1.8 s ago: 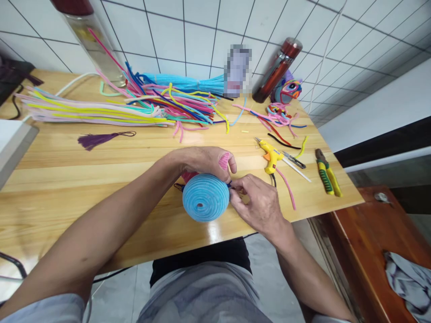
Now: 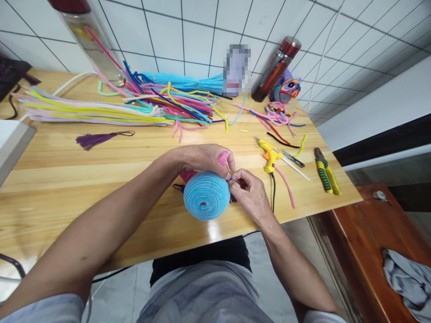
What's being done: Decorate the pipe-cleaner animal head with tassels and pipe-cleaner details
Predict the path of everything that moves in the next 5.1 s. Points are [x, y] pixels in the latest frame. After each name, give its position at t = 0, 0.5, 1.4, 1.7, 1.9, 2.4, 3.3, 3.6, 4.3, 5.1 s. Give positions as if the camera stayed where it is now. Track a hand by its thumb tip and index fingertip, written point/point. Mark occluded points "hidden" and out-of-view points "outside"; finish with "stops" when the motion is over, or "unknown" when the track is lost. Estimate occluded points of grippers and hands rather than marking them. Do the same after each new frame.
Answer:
left hand: [226, 180]/[230, 175] [228, 181]/[231, 175] [224, 181]/[228, 177] [223, 178]/[229, 171] [225, 172]/[229, 164] [228, 168]/[229, 160] [228, 170]/[229, 164] stops
right hand: [230, 183]/[232, 187] [229, 183]/[233, 187] [229, 183]/[231, 187] [227, 180]/[230, 185] [231, 173]/[233, 178] [239, 179]/[241, 171] [230, 172]/[234, 162] stops

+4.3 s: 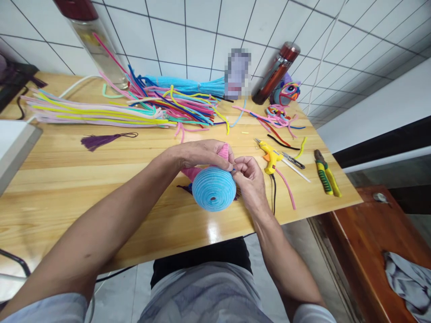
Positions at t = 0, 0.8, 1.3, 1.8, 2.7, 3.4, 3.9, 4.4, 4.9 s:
left hand: [230, 172]/[231, 169] [227, 171]/[230, 167] [228, 168]/[230, 167] [232, 123]/[228, 127] [260, 121]/[246, 130] [268, 95]/[248, 109] [268, 122]/[251, 132] [203, 112]/[201, 113] [199, 115]/[195, 120]
right hand: [231, 172]/[235, 163] [230, 172]/[234, 164] [243, 171]/[243, 165] [253, 168]/[250, 173] [269, 152]/[266, 152] [261, 102]/[251, 106] [270, 126]/[267, 130] [259, 151]/[255, 153] [259, 155]/[249, 153]

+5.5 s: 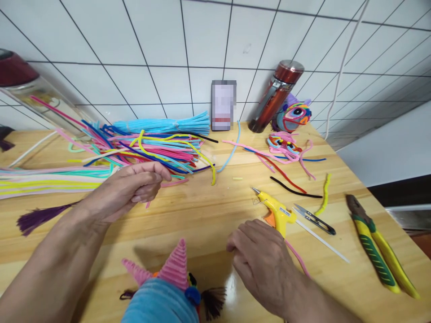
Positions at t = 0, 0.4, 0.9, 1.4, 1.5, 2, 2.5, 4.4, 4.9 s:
left hand: [166, 178]/[167, 180] [171, 173]/[160, 182] [170, 169]/[158, 181] [179, 185]/[169, 188] [178, 189]/[171, 189] [180, 192]/[177, 188] [150, 264]/[156, 240] [79, 180]/[89, 188] [88, 177]/[89, 183]
right hand: [243, 242]/[232, 256] [243, 237]/[228, 246] [245, 237]/[231, 247] [245, 222]/[237, 236] [247, 221]/[237, 232] [256, 222]/[249, 230] [241, 283]/[259, 261] unknown

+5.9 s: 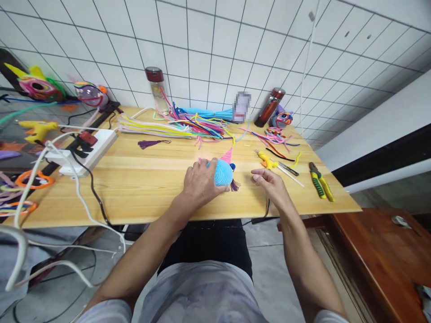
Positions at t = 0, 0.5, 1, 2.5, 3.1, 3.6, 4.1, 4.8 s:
blue pipe-cleaner animal head with pink ears: [220, 172] [229, 138] [248, 82] [217, 88] [247, 90] [249, 92] [245, 80] [246, 75]
left hand: [225, 186]/[216, 162] [232, 158]/[221, 125] [231, 99]/[241, 80] [222, 96]/[213, 91] [241, 102]/[243, 88] [242, 105]/[244, 92] [238, 93]/[241, 75] [220, 72]/[240, 87]
right hand: [252, 176]/[250, 173] [266, 153]/[262, 153] [275, 118]/[274, 118] [244, 130]/[241, 130] [279, 99]/[274, 101] [309, 84]/[300, 97] unknown

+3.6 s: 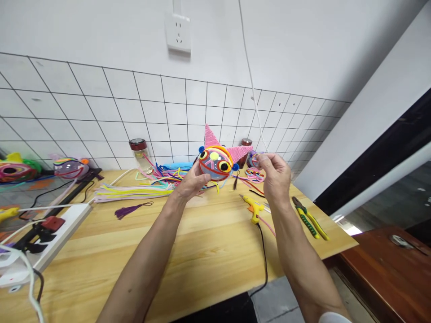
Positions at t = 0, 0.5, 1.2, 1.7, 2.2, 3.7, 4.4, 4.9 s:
blue pipe-cleaner animal head with pink ears: [217, 162] [211, 156] [210, 156] [209, 158] [208, 156] [208, 158] [234, 163] [225, 167]
left hand: [212, 175]/[215, 157] [206, 169]/[209, 148] [188, 157]/[208, 160] [188, 159]/[209, 159] [191, 161]/[205, 156] [218, 166]/[203, 157] [201, 173]/[201, 166] [206, 161]/[208, 170]

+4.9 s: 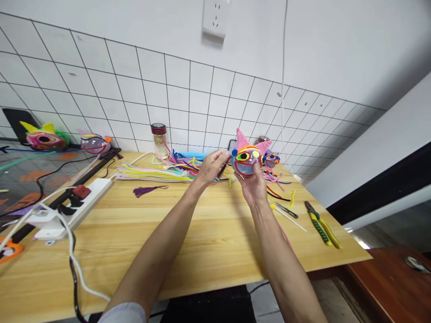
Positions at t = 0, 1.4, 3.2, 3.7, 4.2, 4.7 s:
blue pipe-cleaner animal head with pink ears: [247, 161] [231, 170] [215, 198] [214, 198] [215, 193] [216, 188]
left hand: [232, 151]/[230, 161] [234, 180]/[226, 163] [220, 207]/[209, 189] [220, 207]/[208, 189] unknown
right hand: [255, 161]/[248, 158] [273, 205]/[271, 196] unknown

